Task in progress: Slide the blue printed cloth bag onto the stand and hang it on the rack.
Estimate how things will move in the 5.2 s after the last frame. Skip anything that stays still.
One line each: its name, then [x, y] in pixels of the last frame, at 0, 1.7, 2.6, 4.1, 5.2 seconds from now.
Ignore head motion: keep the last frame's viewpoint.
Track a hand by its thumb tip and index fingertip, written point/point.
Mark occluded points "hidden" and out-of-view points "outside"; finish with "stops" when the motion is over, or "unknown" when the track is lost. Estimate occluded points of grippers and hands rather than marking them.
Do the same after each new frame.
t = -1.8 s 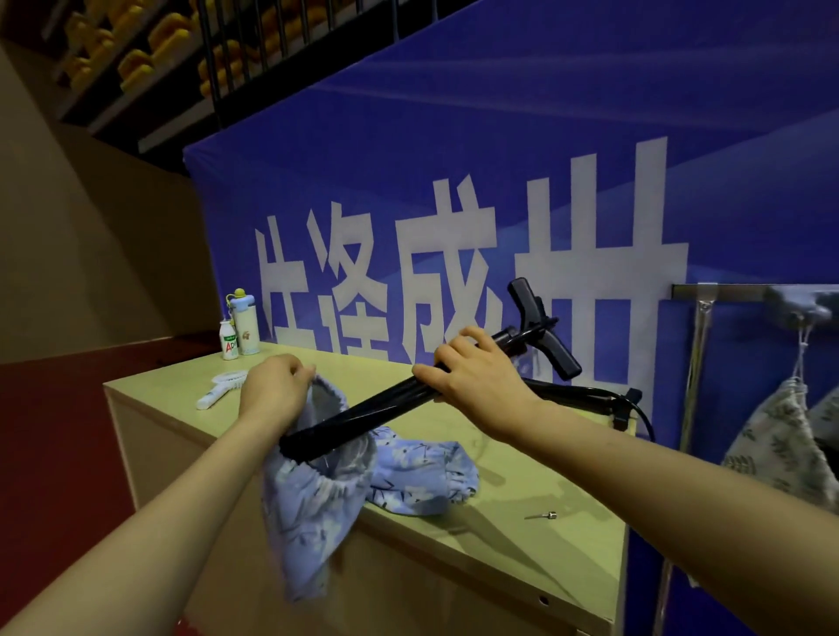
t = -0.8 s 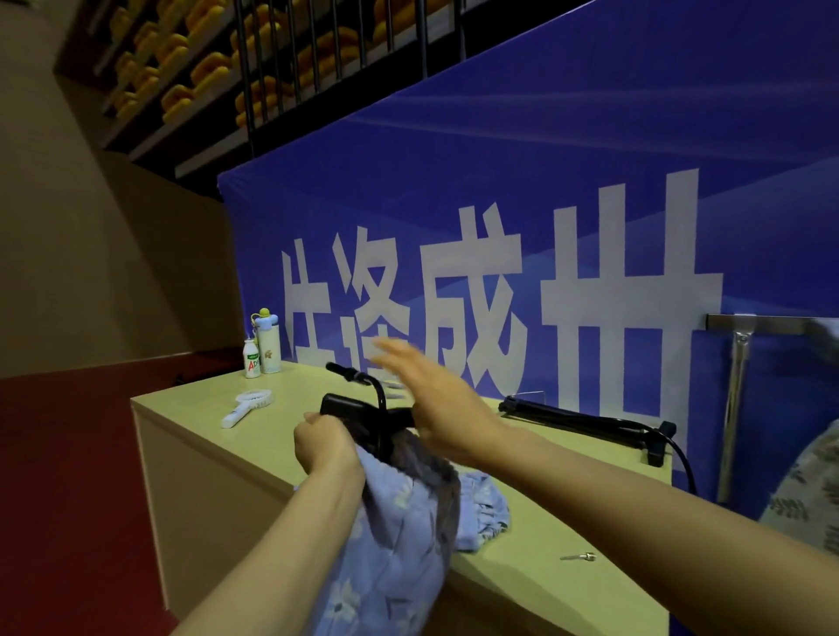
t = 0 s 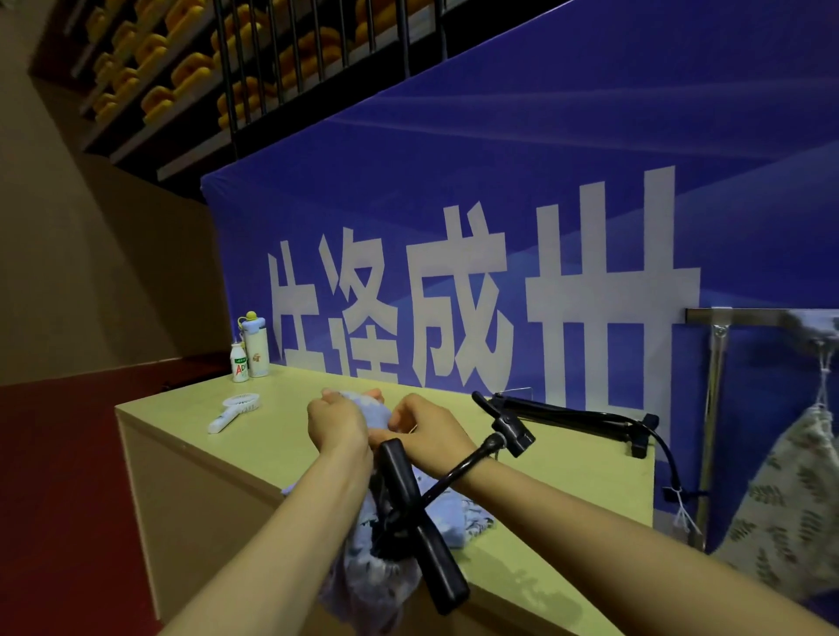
blue printed cloth bag: [367, 564] [403, 569] outside outside outside
black T-handled hand pump (stand): [400, 525] [391, 499] [547, 524] outside outside
left hand: [319, 391]/[333, 405] [384, 381]/[389, 406] [621, 346]/[604, 386] outside outside
right hand: [363, 430]/[391, 427] [436, 384]/[437, 388] [670, 336]/[699, 353] outside outside

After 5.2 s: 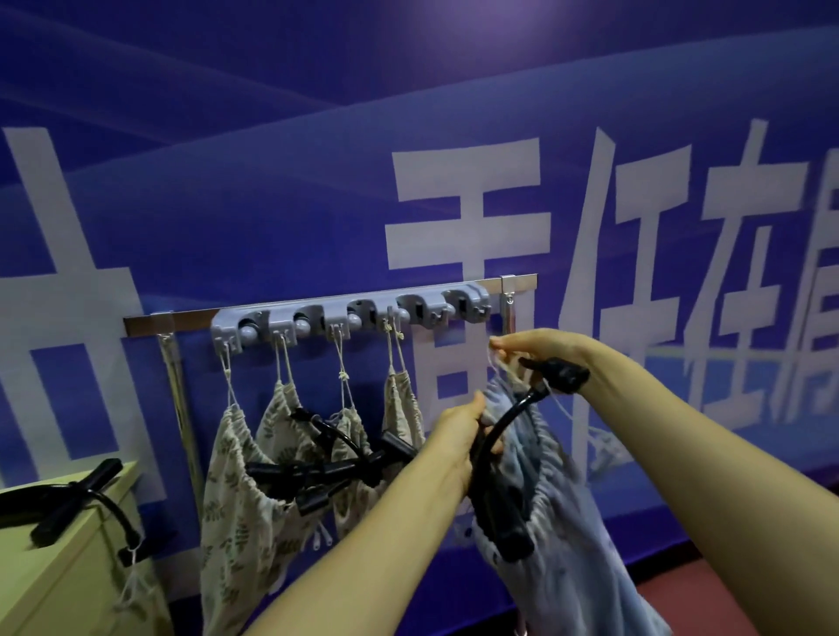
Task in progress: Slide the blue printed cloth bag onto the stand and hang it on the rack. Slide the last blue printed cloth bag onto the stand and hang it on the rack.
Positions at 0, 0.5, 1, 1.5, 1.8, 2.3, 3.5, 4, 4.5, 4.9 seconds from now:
blue printed cloth bag: [564, 551] [504, 476] [481, 439] [454, 468] [437, 467] hidden hidden hidden hidden hidden
black T-handled hand pump (stand): [501, 509] [465, 462] [448, 443] [457, 440] [442, 442] hidden hidden hidden hidden hidden
left hand: [480, 391]/[486, 421] [440, 373]/[444, 396] [433, 363]/[440, 382] [410, 391]/[430, 405] [310, 387]/[328, 408] outside unknown
right hand: [482, 343]/[500, 361] [447, 316]/[446, 318] [441, 307]/[438, 309] [440, 325]/[442, 313] [385, 329]/[408, 316] outside outside unknown

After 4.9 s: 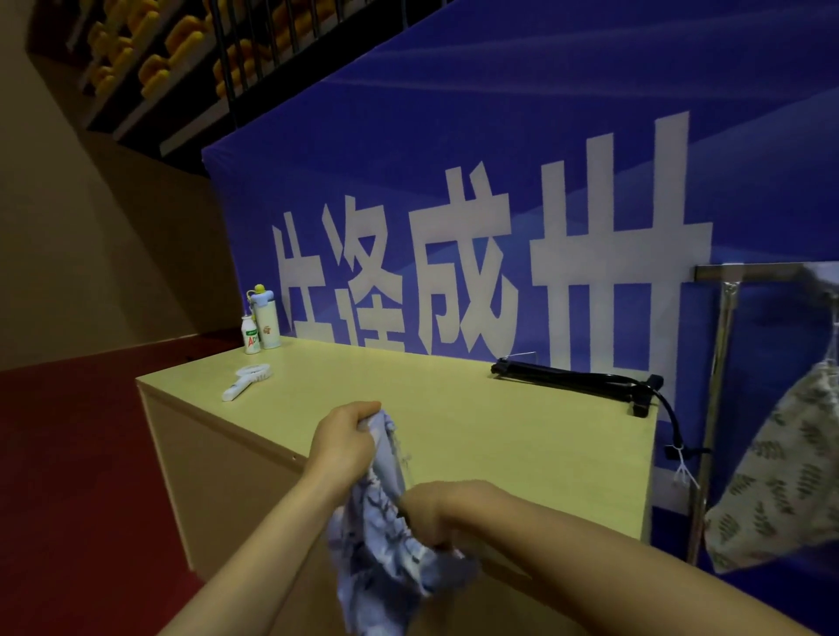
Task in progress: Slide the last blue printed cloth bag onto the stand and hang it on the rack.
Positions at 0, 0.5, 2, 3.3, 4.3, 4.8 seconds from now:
blue printed cloth bag: [383, 544] [416, 525] [468, 467] [295, 545] [331, 543] [348, 534]
black T-handled hand pump (stand): [573, 380] [573, 380] [565, 376] [401, 392] [347, 382] [312, 374]
left hand: [361, 422]/[371, 399] [366, 431]/[392, 386] [458, 405]/[468, 378] [254, 434]/[278, 394] [342, 412]/[347, 399] [326, 388]/[335, 381]
right hand: [428, 541]/[421, 532] [435, 435]/[432, 434] [561, 382]/[574, 367] [424, 393]/[410, 362] [334, 389]/[327, 393] [341, 427]/[356, 403]

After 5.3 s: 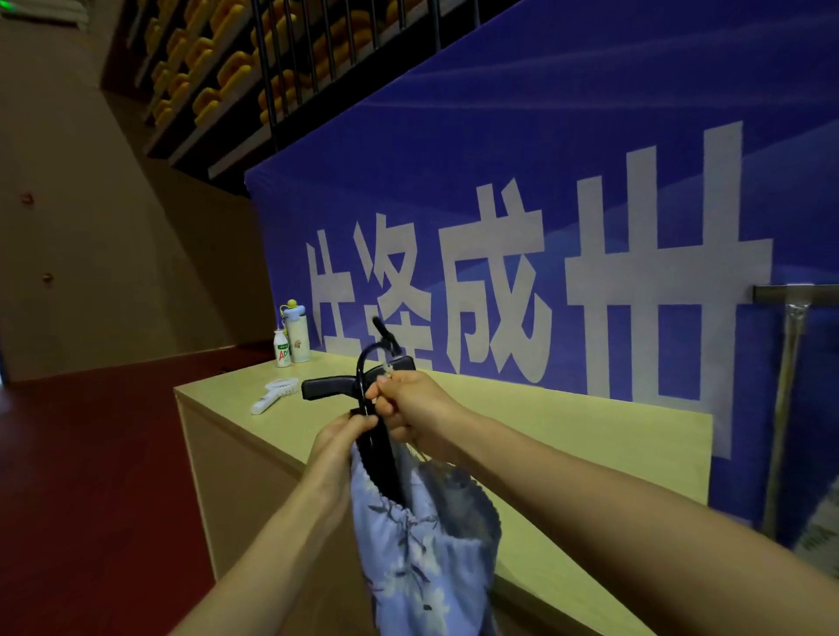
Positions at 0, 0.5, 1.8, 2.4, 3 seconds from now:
blue printed cloth bag: [422, 551] [430, 558] outside hidden outside
black T-handled hand pump (stand): [375, 446] [381, 454] outside outside outside
left hand: [379, 419]/[385, 423] [363, 382]/[389, 407] outside outside outside
right hand: [381, 377]/[371, 395] [446, 399]/[437, 404] outside unknown

